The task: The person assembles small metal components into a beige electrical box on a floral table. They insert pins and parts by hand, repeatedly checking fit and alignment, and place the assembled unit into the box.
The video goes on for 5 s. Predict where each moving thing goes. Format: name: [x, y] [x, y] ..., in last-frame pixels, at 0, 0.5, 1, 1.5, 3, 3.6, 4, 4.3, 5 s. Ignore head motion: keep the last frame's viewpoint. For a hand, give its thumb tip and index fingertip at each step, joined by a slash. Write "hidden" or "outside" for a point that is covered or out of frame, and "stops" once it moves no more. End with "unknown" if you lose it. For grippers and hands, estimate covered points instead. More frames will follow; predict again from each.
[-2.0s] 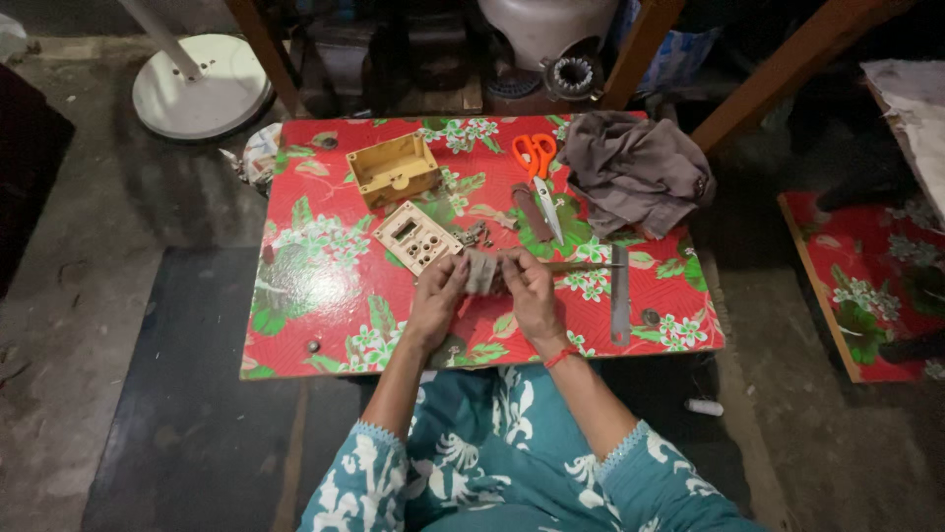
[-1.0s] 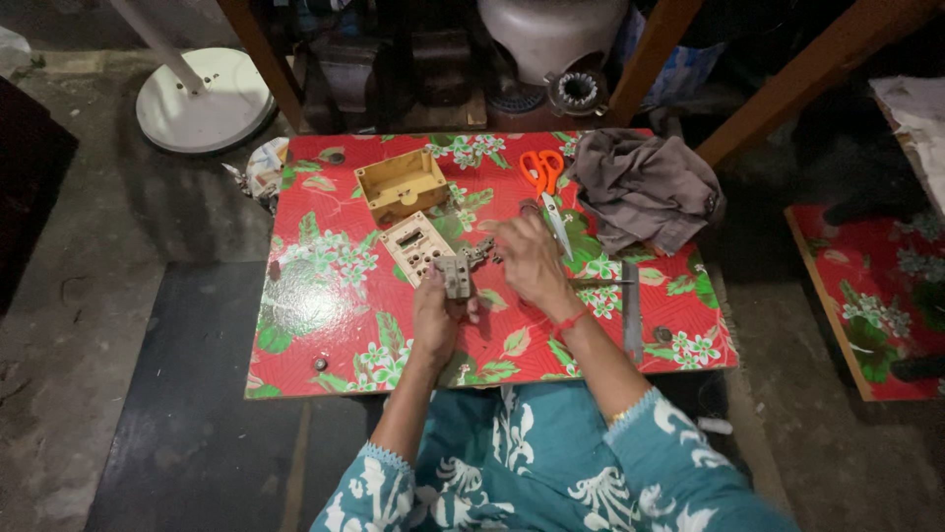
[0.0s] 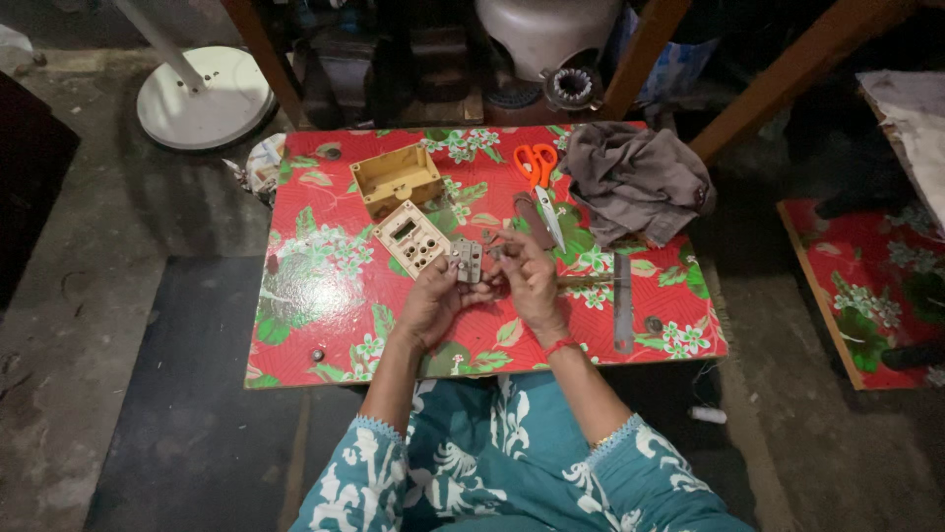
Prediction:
left hand: [455, 266]/[471, 261] [454, 268]/[472, 260] [472, 280]/[474, 259] [480, 282]/[477, 269] [479, 281]/[477, 263] [481, 277]/[484, 269] [480, 283]/[487, 266] [479, 281]/[486, 261] [472, 270]/[479, 251]
right hand: [503, 257]/[501, 235] [501, 259]/[496, 241] [500, 259]/[497, 246] [504, 254]/[507, 250] [489, 270]/[482, 253] [507, 267]/[498, 258] [514, 242]/[511, 240] [509, 247]/[505, 247] [493, 255]/[483, 245]

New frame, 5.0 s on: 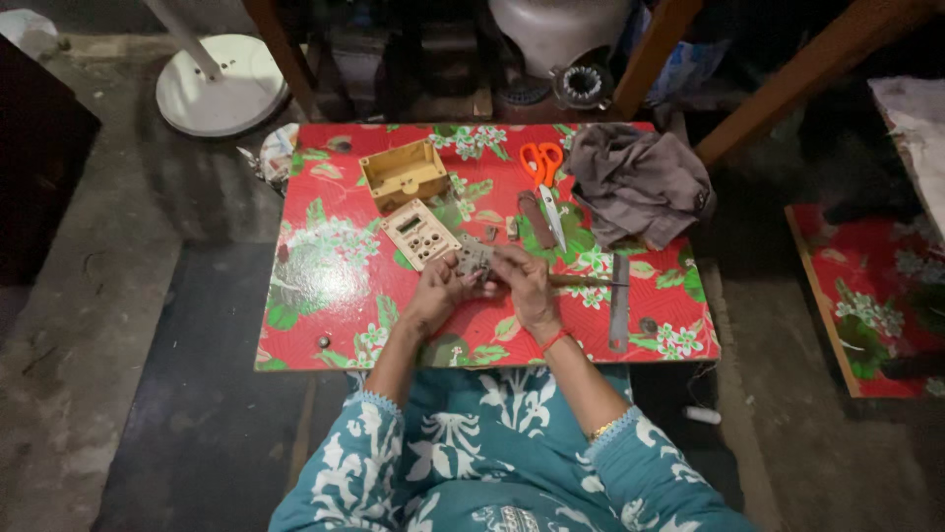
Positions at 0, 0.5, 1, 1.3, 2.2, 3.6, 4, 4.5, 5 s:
gray socket block: [472, 263] [472, 259] [480, 259] [482, 255] [479, 263] [484, 278] [484, 281] [481, 287] [455, 287]
left hand: [475, 273]/[483, 255] [475, 273]/[482, 253] [481, 276]/[484, 256] [485, 274]/[481, 258] [485, 278]/[478, 265] [471, 288]/[462, 240] [480, 300]/[471, 251] [473, 279]/[474, 273] [446, 282]/[445, 270]
right hand: [496, 260]/[487, 250] [493, 258]/[487, 263] [497, 252]/[487, 258] [501, 248]/[489, 254] [500, 252]/[488, 247] [498, 269]/[499, 256] [503, 273]/[509, 246] [514, 245]/[515, 230] [475, 259]/[477, 247]

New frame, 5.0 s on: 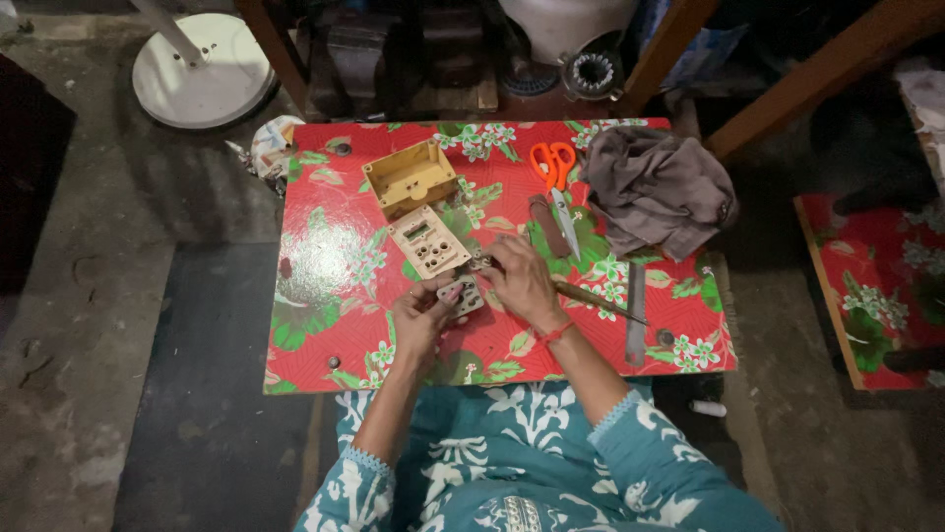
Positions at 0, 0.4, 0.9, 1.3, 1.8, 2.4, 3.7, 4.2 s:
gray socket block: [462, 296] [442, 290] [453, 290] [474, 303] [524, 256] [519, 267] [520, 262] [488, 267]
beige switch faceplate: [430, 244] [430, 244] [430, 244] [430, 244] [427, 237] [432, 241] [464, 259] [465, 257]
small beige switch module: [481, 263] [513, 270] [515, 256] [516, 252] hidden hidden hidden hidden
left hand: [453, 290]/[451, 277] [429, 284]/[434, 275] [435, 288]/[442, 276] [456, 290]/[474, 288] [425, 259]/[419, 239] [442, 272]/[400, 208] [441, 255]/[444, 247] [436, 248]/[449, 241]
right hand: [483, 267]/[485, 254] [522, 266]/[525, 262] [519, 270]/[515, 246] [502, 311]/[477, 293] [529, 263]/[524, 251] [531, 276]/[529, 258] [529, 272]/[532, 260] [500, 270]/[501, 260]

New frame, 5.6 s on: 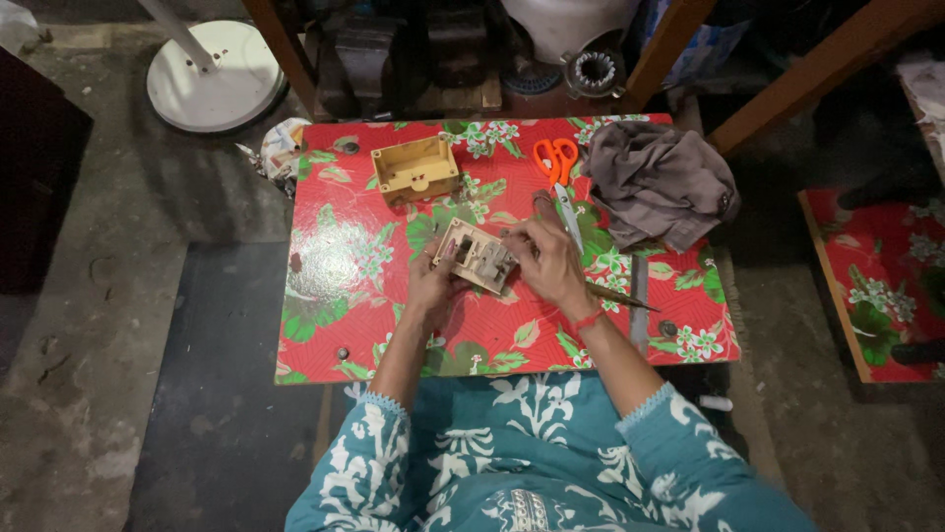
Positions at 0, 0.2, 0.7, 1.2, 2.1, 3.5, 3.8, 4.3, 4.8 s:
left hand: [454, 248]/[460, 238] [451, 246]/[460, 238] [452, 238]/[470, 233] [486, 269]/[478, 234] [472, 254]/[480, 233] [474, 256]/[480, 237] [474, 254]/[481, 241] [475, 257]/[481, 243] [481, 259]/[487, 249]
right hand: [508, 242]/[514, 233] [486, 287]/[510, 236] [486, 279]/[512, 238] [489, 281]/[514, 241] [484, 280]/[513, 240] [484, 282]/[515, 243] [485, 278]/[515, 241] [490, 275]/[517, 241] [493, 269]/[505, 244]

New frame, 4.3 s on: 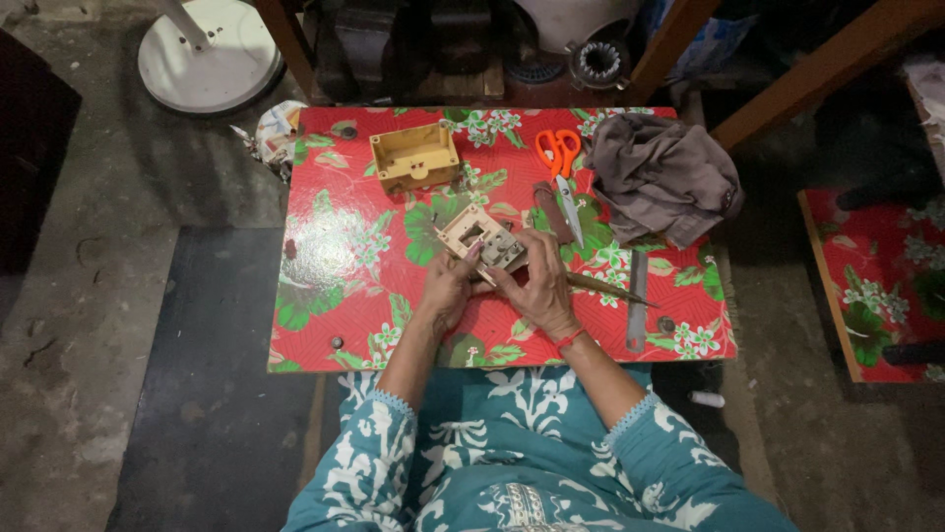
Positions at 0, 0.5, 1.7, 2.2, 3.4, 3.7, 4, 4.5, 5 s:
gray socket block: [502, 251] [505, 256] [498, 257] [507, 258] [484, 253] [486, 255] [486, 256] [472, 245] [460, 241]
left hand: [475, 249]/[481, 235] [480, 251]/[487, 242] [506, 273]/[491, 253] [503, 280]/[490, 243] [486, 272]/[466, 232] [484, 274]/[472, 239] [484, 270]/[472, 235] [480, 256]/[456, 232] [467, 252]/[443, 229]
right hand: [490, 269]/[518, 234] [494, 262]/[506, 237] [515, 261]/[511, 253] [530, 253]/[540, 229] [502, 269]/[513, 238] [502, 268]/[516, 233] [509, 259]/[521, 225] [505, 267]/[505, 217] [495, 266]/[492, 244]

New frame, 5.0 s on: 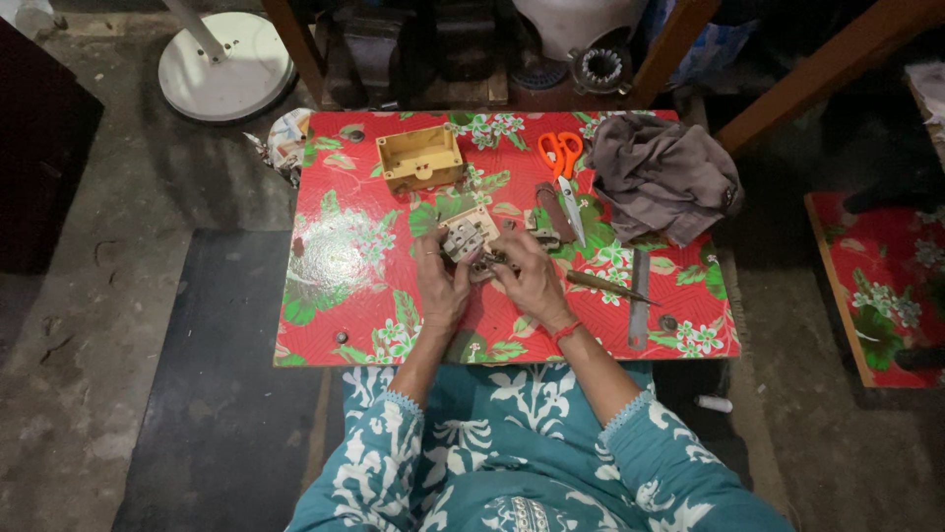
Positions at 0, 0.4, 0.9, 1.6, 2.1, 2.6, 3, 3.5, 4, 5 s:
gray socket block: [462, 241] [475, 245] [501, 264] [501, 262] [500, 259] [493, 263] [490, 261] [492, 258] [495, 259] [502, 263]
left hand: [469, 251]/[445, 230] [481, 262]/[460, 231] [495, 278]/[486, 242] [488, 274]/[484, 245] [485, 279]/[483, 246] [498, 283]/[481, 248] [499, 272]/[495, 248] [495, 265]/[492, 243] [498, 266]/[492, 242] [508, 277]/[496, 244]
right hand: [496, 266]/[493, 243] [507, 261]/[509, 252] [524, 236]/[521, 232] [520, 238]/[515, 237] [520, 240]/[512, 245] [507, 259]/[497, 252] [504, 253]/[495, 251] [505, 250]/[501, 235] [513, 255]/[513, 245] [520, 264]/[517, 257]

